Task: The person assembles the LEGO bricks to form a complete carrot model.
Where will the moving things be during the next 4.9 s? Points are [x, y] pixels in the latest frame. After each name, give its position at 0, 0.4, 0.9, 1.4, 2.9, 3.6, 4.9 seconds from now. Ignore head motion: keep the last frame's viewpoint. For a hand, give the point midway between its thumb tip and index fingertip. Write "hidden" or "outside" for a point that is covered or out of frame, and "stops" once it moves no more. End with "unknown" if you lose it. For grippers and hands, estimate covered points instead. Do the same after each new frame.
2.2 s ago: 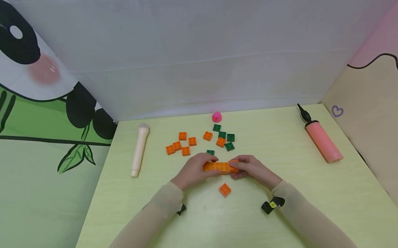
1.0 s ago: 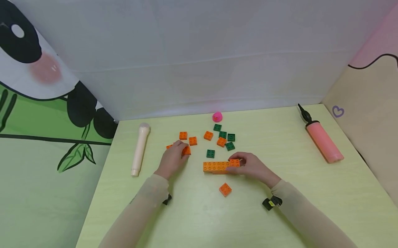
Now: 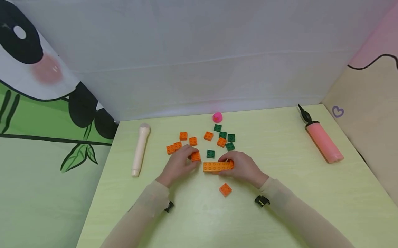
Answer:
orange square LEGO brick: [196, 156] [203, 159] [207, 163] stops
left hand: [194, 157] [200, 160] [205, 163] [207, 164] [206, 163] [206, 163] [190, 140]

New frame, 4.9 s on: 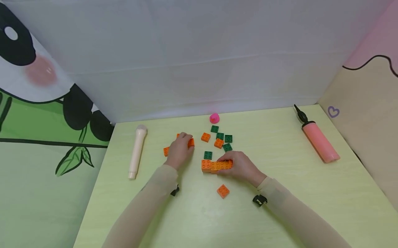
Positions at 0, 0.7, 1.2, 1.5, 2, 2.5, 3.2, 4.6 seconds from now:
orange square LEGO brick: [191, 143] [193, 144] [199, 147] [210, 152] [214, 161] [215, 163] [215, 163] hidden
left hand: [188, 142] [189, 144] [197, 147] [206, 152] [212, 162] [212, 164] [211, 165] [220, 192]
right hand: [212, 167] [212, 167] [213, 168] [213, 167] [213, 166] [213, 166] [219, 166] [221, 165]

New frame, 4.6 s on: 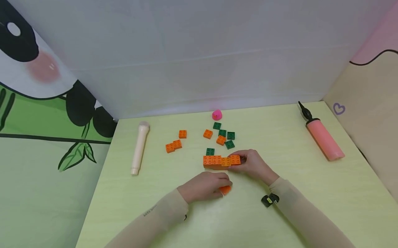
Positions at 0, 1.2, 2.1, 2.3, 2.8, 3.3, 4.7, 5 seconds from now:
orange square LEGO brick: [225, 189] [225, 160] stops
left hand: [221, 190] [222, 161] [222, 163] stops

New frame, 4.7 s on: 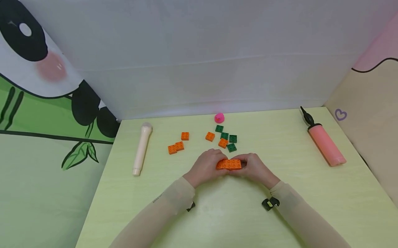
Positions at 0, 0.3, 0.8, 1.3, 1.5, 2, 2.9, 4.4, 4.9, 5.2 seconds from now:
orange square LEGO brick: [172, 149] [172, 149] [172, 149] [172, 149] [172, 149] [173, 149] [176, 150] [213, 161] stops
left hand: [224, 167] [222, 167] [216, 166] [197, 155] [185, 149] [171, 147] [173, 150] [210, 162] stops

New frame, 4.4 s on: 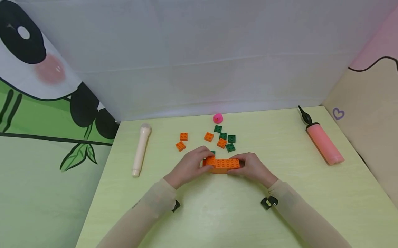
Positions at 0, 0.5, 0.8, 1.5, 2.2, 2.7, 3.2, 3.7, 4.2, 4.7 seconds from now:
right hand: [222, 167] [222, 167] [222, 167] [222, 167] [222, 167] [222, 167] [221, 166] [218, 166] [226, 155] [216, 144]

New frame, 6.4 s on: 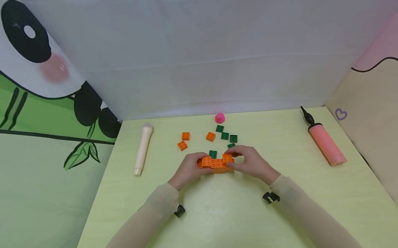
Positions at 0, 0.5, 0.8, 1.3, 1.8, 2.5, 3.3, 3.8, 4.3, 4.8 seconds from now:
right hand: [220, 160] [219, 162] [218, 162] [218, 163] [218, 164] [216, 164] [215, 146] [208, 137] stops

